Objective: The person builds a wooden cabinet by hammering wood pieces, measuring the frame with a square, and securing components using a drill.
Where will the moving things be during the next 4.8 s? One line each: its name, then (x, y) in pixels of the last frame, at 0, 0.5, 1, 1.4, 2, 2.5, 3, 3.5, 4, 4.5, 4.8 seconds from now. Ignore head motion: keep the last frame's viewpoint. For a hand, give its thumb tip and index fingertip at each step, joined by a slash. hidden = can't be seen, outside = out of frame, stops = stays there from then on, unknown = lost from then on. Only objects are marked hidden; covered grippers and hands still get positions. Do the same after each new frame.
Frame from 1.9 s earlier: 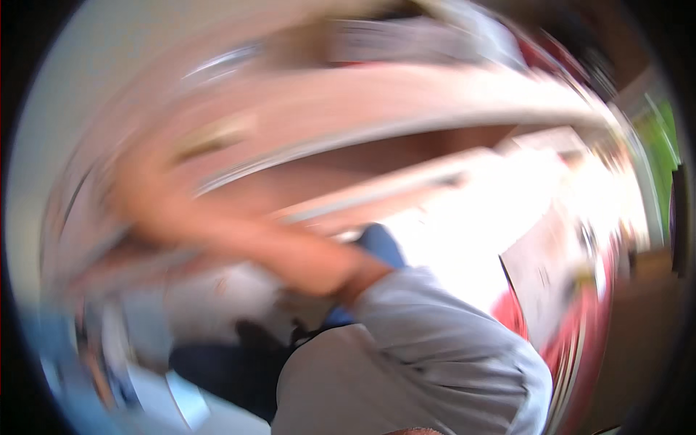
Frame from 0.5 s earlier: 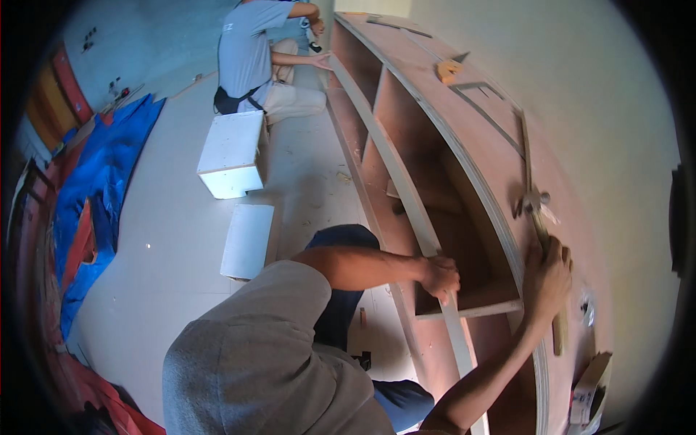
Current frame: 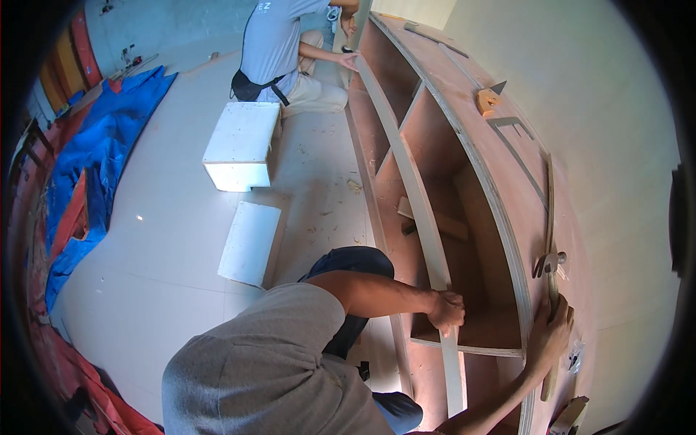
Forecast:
claw hammer with wooden handle: (554, 299) (554, 298) (551, 297) (552, 298) (534, 324) (555, 222) (449, 95) (403, 77) (376, 76) (367, 71) (369, 77)
long pale wooden plank: (422, 212) (419, 209) (410, 211) (388, 235) stops
left hand: (443, 334)/(449, 321) (443, 336)/(449, 322) (439, 337)/(444, 326) (442, 345)/(458, 331) (238, 253)/(228, 256) (229, 235)/(222, 255) (324, 64)/(326, 83) (326, 71)/(329, 89) (317, 61)/(320, 79) (309, 60)/(312, 76) (288, 46)/(289, 63)
right hand: (551, 302)/(560, 296) (552, 302)/(561, 296) (548, 305)/(561, 298) (552, 301)/(560, 302) (534, 333)/(541, 323) (549, 224)/(551, 232) (448, 92)/(449, 101) (400, 72)/(403, 78) (374, 67)/(381, 76) (361, 62)/(371, 74) (367, 70)/(377, 79)

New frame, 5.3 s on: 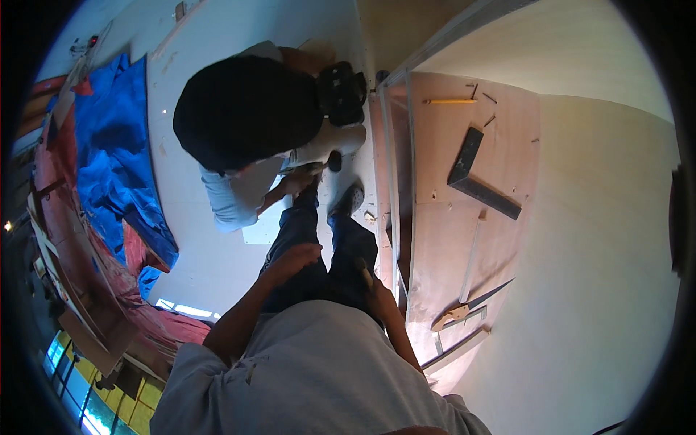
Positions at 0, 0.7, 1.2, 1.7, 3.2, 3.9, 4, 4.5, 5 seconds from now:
claw hammer with wooden handle: (369, 279) (359, 271) (336, 288) (305, 289) (355, 198) (383, 111) (383, 93) (393, 112) (422, 159)
long pale wooden plank: (395, 228) hidden hidden hidden (395, 172) (385, 167) (382, 165) (381, 166) (387, 165)
left hand: (315, 251)/(320, 247) (313, 281)/(312, 280) (302, 257)/(301, 273) (291, 230)/(291, 257) (387, 89)/(395, 92) (391, 93)/(402, 93) (390, 92)/(400, 91) stops
right hand: (367, 290)/(372, 285) (362, 288)/(366, 282) (336, 306)/(341, 300) (306, 301)/(309, 299) (354, 185)/(355, 187) (383, 120)/(391, 110) (387, 106)/(395, 95) (397, 120)/(401, 118) (419, 162)/(429, 158)

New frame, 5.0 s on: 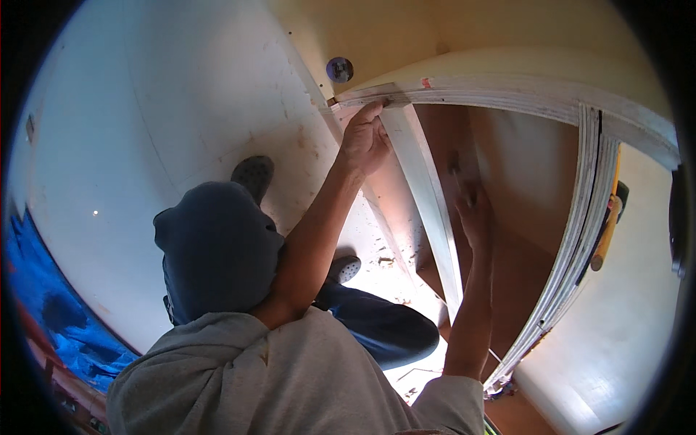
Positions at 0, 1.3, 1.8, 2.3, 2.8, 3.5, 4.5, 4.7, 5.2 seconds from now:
claw hammer with wooden handle: (465, 194) hidden hidden (433, 191) stops
long pale wooden plank: (444, 250) (406, 141) (469, 286) (448, 255) (444, 271) (446, 268) (440, 242) (440, 237) (443, 233)
left hand: (380, 102)/(393, 94) (371, 95)/(392, 95) (372, 96)/(395, 92) (369, 95)/(392, 94) (414, 79)/(408, 87) (368, 90)/(393, 87) (370, 93)/(389, 91) (372, 91)/(388, 89) (386, 83)/(398, 82)
right hand: (460, 197)/(468, 183) (413, 145)/(412, 130) (398, 135)/(405, 107) (391, 127)/(393, 111) (487, 261)/(480, 255) (482, 274)/(476, 275) (430, 253)/(446, 246) (433, 248)/(448, 241) (428, 251)/(438, 247)

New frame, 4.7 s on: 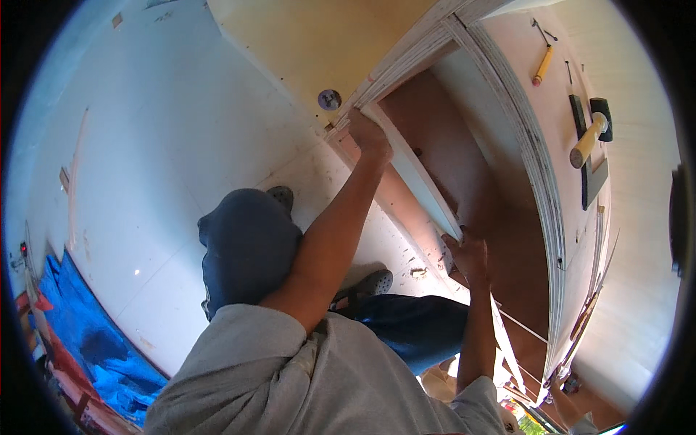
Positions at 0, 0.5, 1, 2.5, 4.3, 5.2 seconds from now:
black rubber mallet with wooden handle: (589, 137) (589, 137) (589, 137) (589, 137) (589, 137) (563, 113)
long pale wooden plank: (448, 221) (453, 218) (479, 288) (482, 274) (497, 305) (462, 246)
left hand: (350, 106)/(366, 101) (359, 96)/(372, 93) (354, 85)/(368, 85) (391, 81)/(383, 79) (350, 71)/(374, 71) (355, 82)/(372, 74)
right hand: (447, 235)/(461, 226) (445, 240)/(455, 236) (491, 335)/(481, 325) (507, 312)/(497, 297) (502, 328)/(506, 321) (593, 107)/(594, 118)

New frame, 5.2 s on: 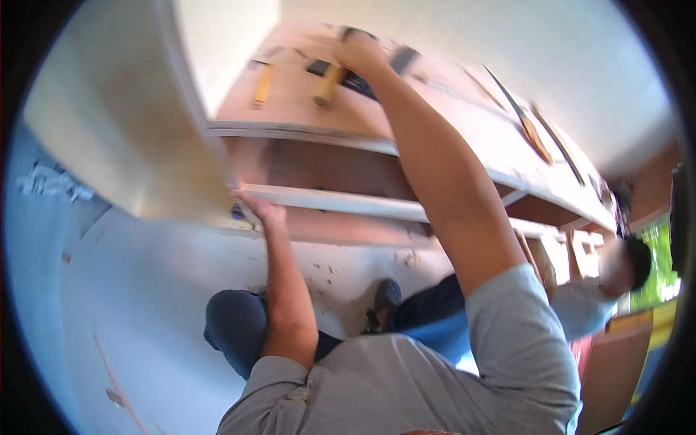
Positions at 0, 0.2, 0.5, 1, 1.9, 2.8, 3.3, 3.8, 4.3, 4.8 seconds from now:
claw hammer with wooden handle: hidden hidden hidden hidden hidden hidden hidden hidden (335, 223) (355, 254)
black rubber mallet with wooden handle: (335, 71) (405, 103) (548, 214) (501, 233) (500, 236) (507, 145) (500, 136) stops
long pale wooden plank: (397, 209) (445, 206) (452, 212) (458, 215) (449, 212) (450, 208) (444, 210) (419, 213) (419, 210) (439, 208)
left hand: (233, 188)/(243, 173) (225, 185)/(236, 178) (225, 182)/(245, 171) (218, 184)/(239, 173) (219, 184)/(241, 173) (236, 186)/(253, 176) (231, 193)/(250, 188) (238, 197)/(253, 189) (240, 195)/(253, 185) (251, 191)/(263, 185)
right hand: (345, 42)/(360, 43) (394, 24)/(393, 23) (533, 229)/(531, 215) (496, 240)/(496, 236) (498, 240)/(500, 232) (519, 171)/(518, 167) (408, 272)/(410, 270) (346, 209)/(350, 198) (348, 229)/(347, 222) (346, 237)/(342, 250)

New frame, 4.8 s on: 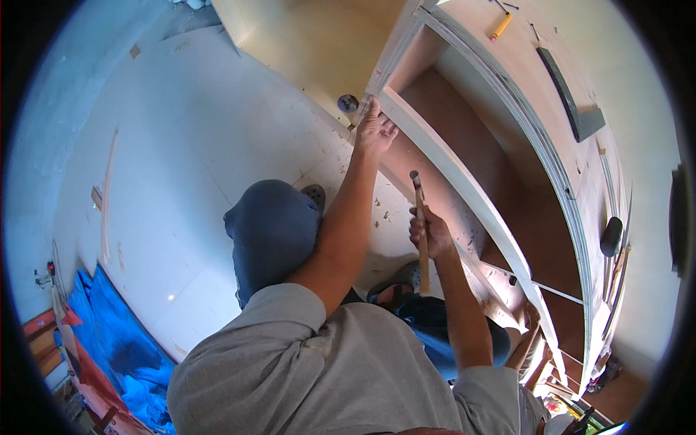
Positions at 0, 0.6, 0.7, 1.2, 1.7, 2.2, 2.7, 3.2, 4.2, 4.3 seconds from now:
claw hammer with wooden handle: (421, 226) (385, 182) (388, 184) (386, 184) (388, 186) (397, 263) (389, 266) (368, 253) (458, 335) (459, 340)
left hand: (371, 97)/(384, 101) (362, 97)/(376, 101) (366, 99)/(379, 104) (359, 97)/(372, 99) (360, 96)/(372, 98) (357, 82)/(365, 97) (326, 86)/(332, 91) (380, 102)/(381, 104) (439, 224)/(436, 209) (419, 227)/(419, 210)
right hand: (425, 205)/(413, 213) (393, 160)/(379, 164) (396, 162)/(383, 164) (395, 161)/(383, 164) (397, 166)/(385, 170) (404, 239)/(393, 247) (397, 242)/(387, 250) (384, 231)/(377, 236) (463, 321)/(460, 318) (463, 327)/(460, 324)

